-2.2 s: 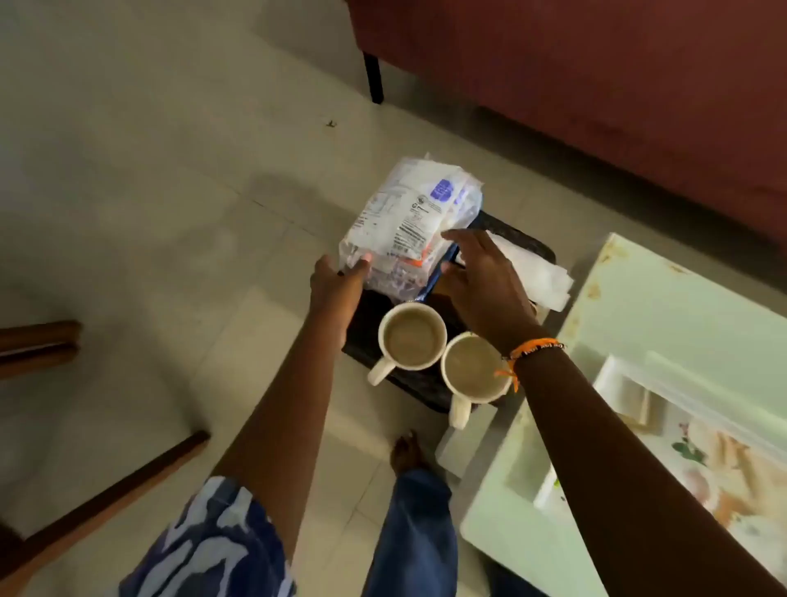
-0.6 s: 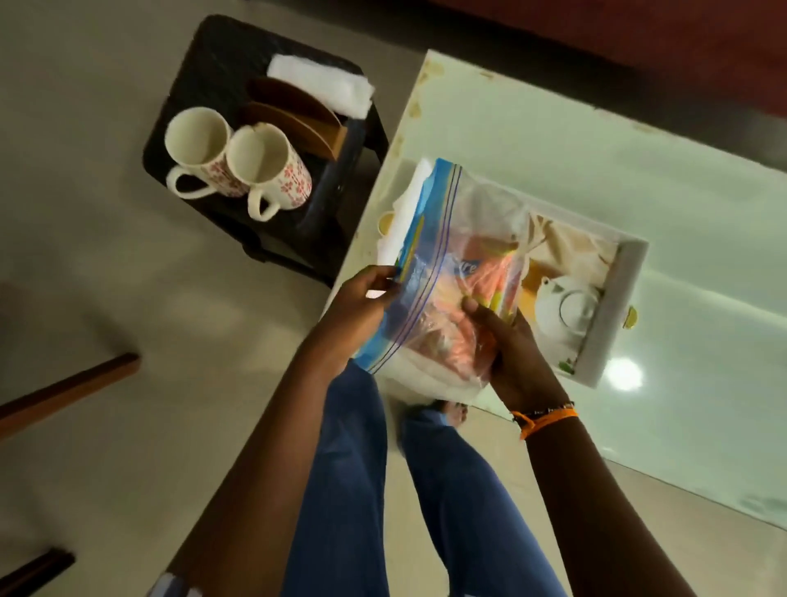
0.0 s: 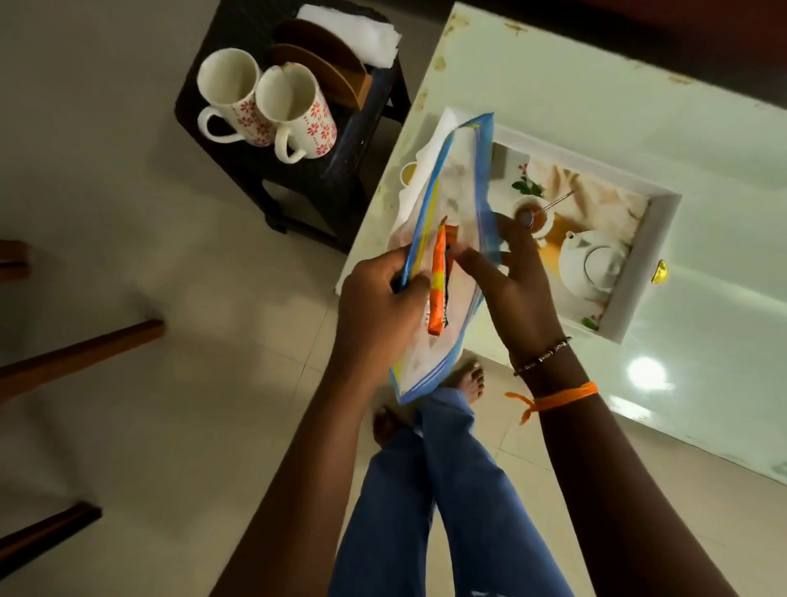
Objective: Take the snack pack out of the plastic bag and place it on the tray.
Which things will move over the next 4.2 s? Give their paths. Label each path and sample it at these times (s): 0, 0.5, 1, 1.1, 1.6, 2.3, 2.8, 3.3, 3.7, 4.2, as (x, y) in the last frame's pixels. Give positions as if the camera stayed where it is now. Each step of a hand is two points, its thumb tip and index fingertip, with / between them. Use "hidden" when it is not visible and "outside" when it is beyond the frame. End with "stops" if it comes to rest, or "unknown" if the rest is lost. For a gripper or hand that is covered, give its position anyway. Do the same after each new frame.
clear zip bag with blue seal: (445, 259) (387, 354) (388, 327) (399, 325) (486, 329) (471, 342) (441, 362) (485, 292) (524, 265) (537, 256)
orange Kurkure snack pack: hidden hidden hidden (398, 290) (671, 266) (640, 303) stops
left hand: (427, 269)/(436, 264) (287, 311)/(297, 273) (334, 311)/(315, 272) (361, 301)/(335, 263) (482, 292)/(447, 256) (433, 317)/(417, 286) (368, 297)/(361, 248) (490, 246)/(470, 196) (564, 220)/(531, 173) (576, 222)/(558, 188)
right hand: (452, 244)/(472, 221) (352, 326)/(342, 304) (354, 319)/(343, 319) (396, 318)/(380, 297) (708, 316)/(721, 296) (570, 333)/(560, 318) (404, 292)/(395, 269) (487, 236)/(476, 231) (731, 247)/(774, 209) (697, 238)/(714, 223)

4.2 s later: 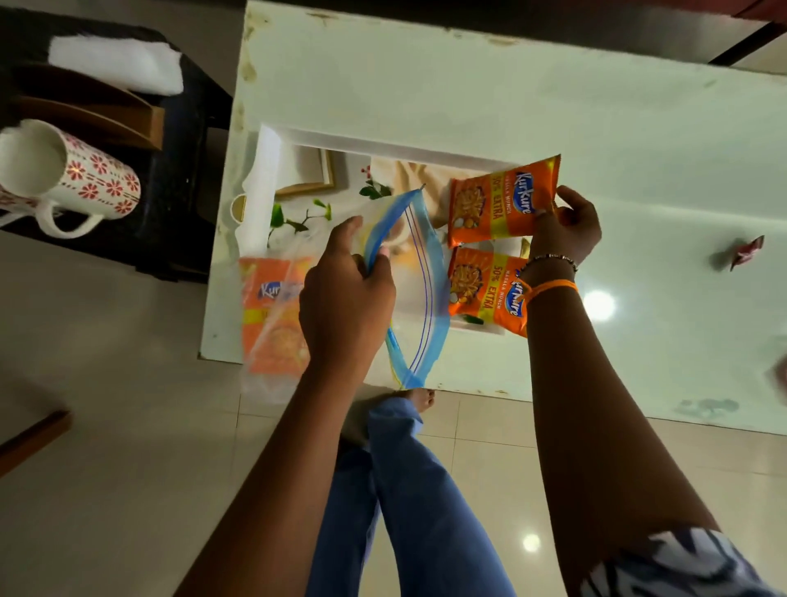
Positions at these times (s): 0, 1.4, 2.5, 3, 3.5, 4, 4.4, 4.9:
clear zip bag with blue seal: (357, 289) (277, 350) (328, 315) (316, 309) (299, 328) (105, 397) (163, 338) (208, 342)
orange Kurkure snack pack: hidden (330, 333) (397, 171) (437, 145) (419, 165) stops
orange Kurkure snack pack: hidden hidden (273, 295) (269, 290) (256, 300) (176, 312) (279, 300) (403, 298)
left hand: (384, 243)/(360, 207) (258, 335)/(248, 276) (285, 301)/(277, 262) (279, 294)/(269, 256) (260, 311)/(250, 267) (95, 427)/(89, 352) (144, 347)/(120, 298) (199, 357)/(181, 306)
right hand: (542, 212)/(556, 191) (332, 337)/(307, 328) (416, 202)/(427, 200) (389, 175)/(393, 179) (360, 259)/(335, 269) (203, 335)/(210, 316) (273, 316)/(244, 275) (366, 332)/(370, 316)

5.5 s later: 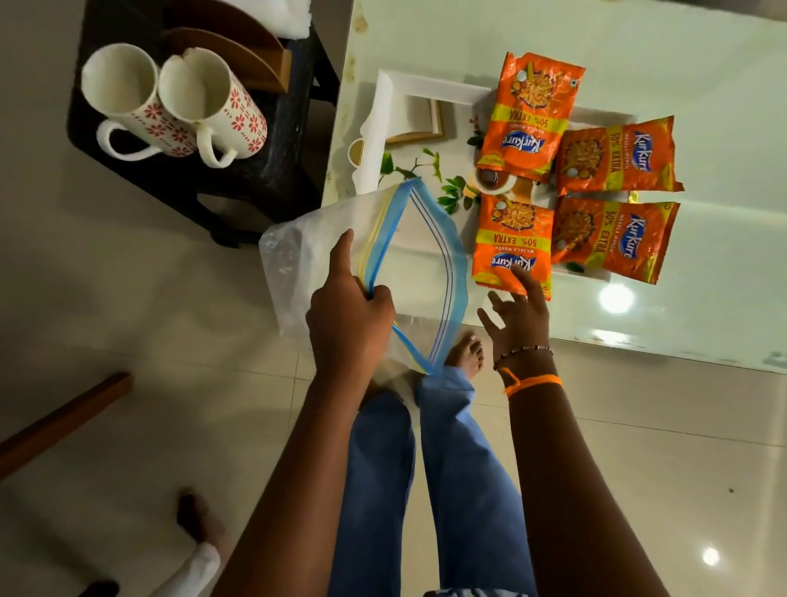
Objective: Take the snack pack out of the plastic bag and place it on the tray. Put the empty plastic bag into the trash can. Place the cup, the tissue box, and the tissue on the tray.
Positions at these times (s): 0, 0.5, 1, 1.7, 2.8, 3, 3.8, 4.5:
clear zip bag with blue seal: (366, 271) (401, 252) (586, 300) outside outside outside outside outside
left hand: (375, 282)/(346, 225) (396, 234)/(316, 193) (516, 286)/(526, 312) outside outside outside outside outside
right hand: (496, 294)/(507, 270) (450, 306)/(438, 302) (649, 333)/(621, 309) outside unknown

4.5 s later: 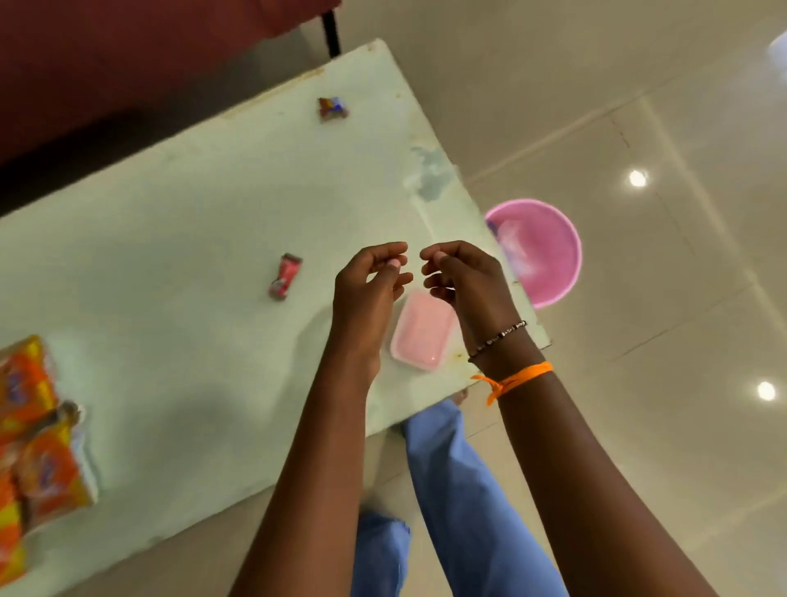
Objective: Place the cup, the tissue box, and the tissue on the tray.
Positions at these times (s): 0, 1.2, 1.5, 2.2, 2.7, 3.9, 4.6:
left hand: (391, 264)/(410, 245) outside outside outside outside outside outside
right hand: (435, 259)/(421, 257) outside outside outside outside outside outside

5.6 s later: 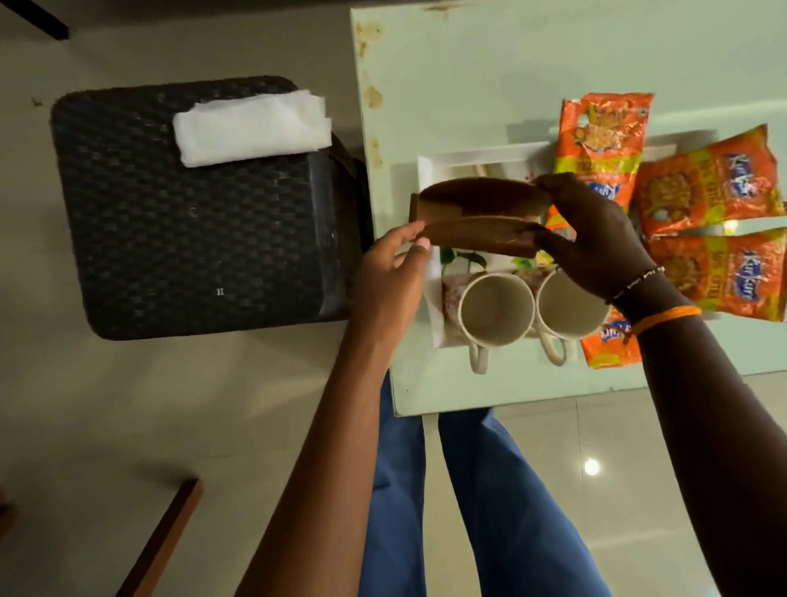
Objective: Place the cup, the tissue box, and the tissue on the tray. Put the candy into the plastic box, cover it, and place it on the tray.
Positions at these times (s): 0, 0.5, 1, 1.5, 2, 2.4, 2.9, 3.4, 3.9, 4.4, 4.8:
orange Kurkure snack pack: (723, 273) (723, 273) (723, 273) (723, 273) (723, 273) (723, 273) (723, 273) (723, 273) (723, 273) (723, 273) (682, 261)
orange Kurkure snack pack: (710, 185) (710, 185) (710, 185) (710, 185) (710, 185) (710, 185) (710, 185) (710, 185) (706, 176) (711, 162) (711, 162)
orange Kurkure snack pack: (611, 338) (611, 338) (611, 338) (611, 338) (611, 338) (611, 338) (611, 338) (611, 338) (626, 299) (595, 305) (584, 302)
wooden tissue holder: (480, 215) (504, 239) (542, 243) stops
folded white tissue: (252, 128) (252, 128) (252, 128) (249, 126) (418, 159) (525, 232) (522, 247) (551, 244) stops
left hand: (423, 236)/(426, 211) (464, 255)/(461, 254) (352, 213)/(351, 198) (193, 152)/(165, 150) (353, 202)/(327, 183) (455, 256)/(455, 230) (445, 254)/(441, 233) (557, 253)/(558, 218) (685, 314)/(686, 276) (661, 335)/(655, 267) (643, 335)/(648, 269)
right hand: (532, 233)/(535, 185) (540, 262)/(535, 211) (433, 214)/(429, 185) (301, 126)/(333, 100) (463, 160)/(476, 116) (571, 232)/(574, 206) (576, 242)/(572, 219) (592, 211)/(595, 183) (658, 221)/(669, 190) (668, 239)/(676, 208) (679, 279)/(672, 239)

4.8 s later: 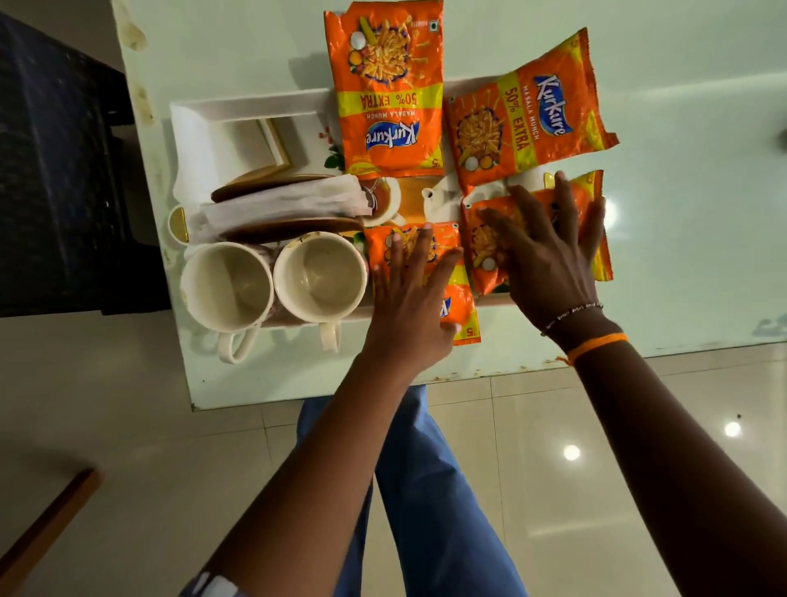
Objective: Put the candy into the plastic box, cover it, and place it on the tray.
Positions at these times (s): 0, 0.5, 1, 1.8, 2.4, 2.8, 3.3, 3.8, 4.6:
orange Kurkure snack pack: (539, 236) (778, 80) stops
orange Kurkure snack pack: (422, 283) (649, 146) stops
left hand: (458, 320)/(457, 243) (434, 331)/(435, 324) (223, 335)/(222, 312) (331, 272)/(325, 251) (445, 201)/(448, 169) (450, 206)/(435, 178) (686, 300)/(718, 294) outside outside
right hand: (497, 255)/(488, 208) (518, 279)/(536, 266) (526, 300)/(537, 278) (628, 247)/(637, 215) (734, 174)/(755, 141) (733, 178)/(739, 158) outside outside outside

